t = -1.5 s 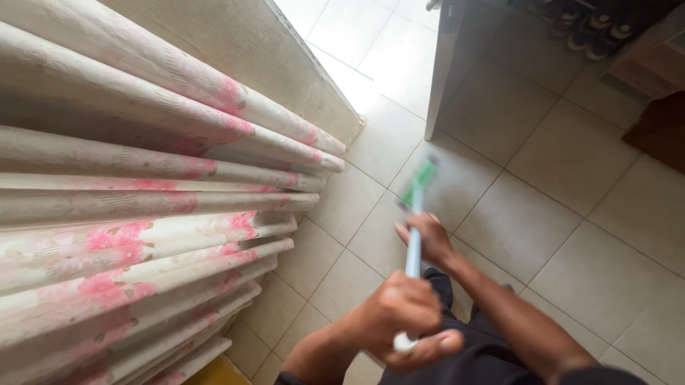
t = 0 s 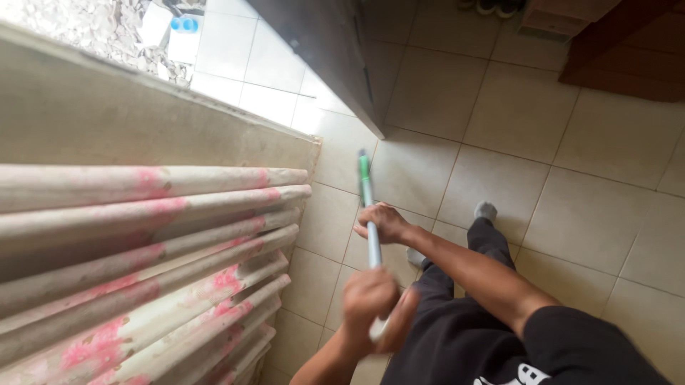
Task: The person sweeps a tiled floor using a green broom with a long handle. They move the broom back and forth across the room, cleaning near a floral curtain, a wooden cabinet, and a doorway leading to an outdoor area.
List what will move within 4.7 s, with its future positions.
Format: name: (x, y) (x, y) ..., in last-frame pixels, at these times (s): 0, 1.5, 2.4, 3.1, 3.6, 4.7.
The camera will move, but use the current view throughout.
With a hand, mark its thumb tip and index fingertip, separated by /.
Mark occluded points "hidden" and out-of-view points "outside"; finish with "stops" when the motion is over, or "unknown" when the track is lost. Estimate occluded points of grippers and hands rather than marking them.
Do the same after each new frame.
green broom with long handle: (368, 199) (500, 109) (470, 59) (468, 26) (493, 64) (467, 18)
left hand: (411, 295)/(385, 316) (598, 125)/(583, 150) (550, 83)/(554, 105) (534, 49)/(542, 66) (611, 44)/(613, 72) (558, 28)/(570, 43)
right hand: (360, 229)/(374, 230) (470, 161)/(479, 159) (456, 122)/(464, 119) (454, 90)/(460, 84) (486, 122)/(486, 121) (465, 73)/(468, 67)

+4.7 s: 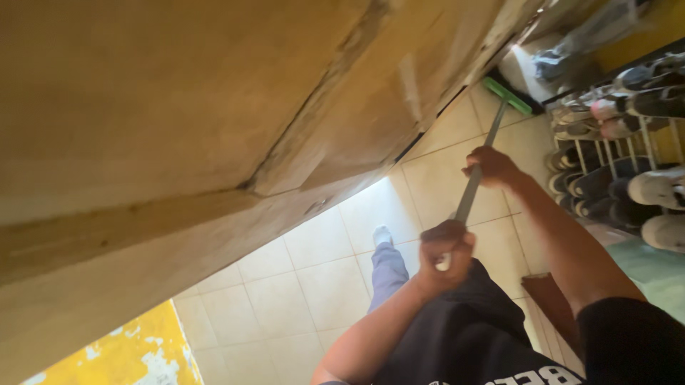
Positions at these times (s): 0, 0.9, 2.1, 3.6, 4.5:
green broom with long handle: (489, 142) (337, 204) (247, 195) (164, 182) (273, 166)
white paneled wooden door: (236, 118) (236, 118) (236, 118) (523, 76) (557, 94)
left hand: (467, 237)/(459, 255) (247, 291)/(240, 302) (185, 240)/(182, 253) (159, 183)/(154, 202) (315, 155)/(320, 140)
right hand: (464, 173)/(472, 172) (347, 224)/(359, 226) (277, 209)/(281, 195) (461, 182)/(470, 185) (275, 149)/(290, 99)

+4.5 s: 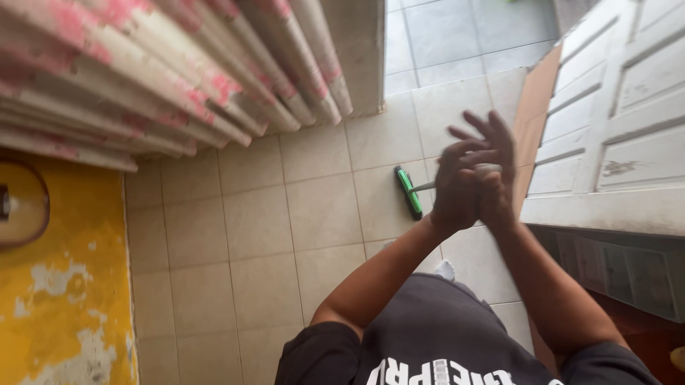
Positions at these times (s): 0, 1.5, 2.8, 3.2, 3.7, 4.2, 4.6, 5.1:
green broom with long handle: (430, 186) (442, 115) (391, 64) outside (456, 1) (431, 14) outside (402, 32)
left hand: (488, 178)/(490, 164) (462, 146)/(445, 155) (414, 92)/(409, 99) (486, 25)/(473, 38) (471, 41)/(462, 51) (456, 43)/(452, 51) (497, 1)/(484, 15) (425, 67)/(421, 73)
right hand: (479, 171)/(471, 124) (457, 167)/(491, 165) (443, 22)/(447, 33) outside outside outside outside outside

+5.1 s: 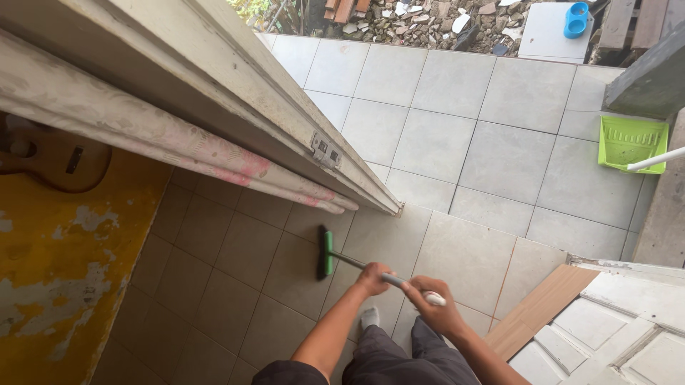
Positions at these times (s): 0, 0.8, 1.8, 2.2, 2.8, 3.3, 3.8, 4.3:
green broom with long handle: (362, 266) (429, 273) (502, 323) outside (502, 369) (524, 322) (523, 333) (602, 249)
left hand: (398, 274)/(392, 279) (469, 282)/(453, 290) outside/(535, 361) outside/(478, 380) outside outside/(494, 383) (580, 329)/(535, 334) (563, 271)/(532, 282)
right hand: (408, 283)/(416, 297) (457, 306)/(468, 324) (490, 296)/(486, 311) (459, 323)/(452, 335) (458, 305)/(461, 315) (497, 277)/(492, 291) (499, 277)/(492, 289) (546, 217)/(545, 230)

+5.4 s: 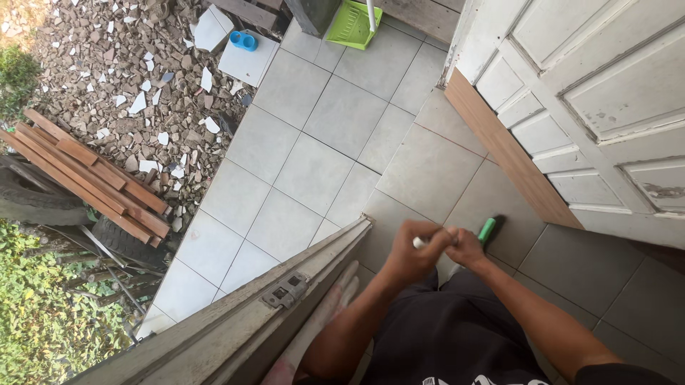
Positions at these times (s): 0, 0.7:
left hand: (443, 226)/(432, 246) (453, 253)/(432, 274)
right hand: (437, 239)/(447, 241) (418, 235)/(432, 242)

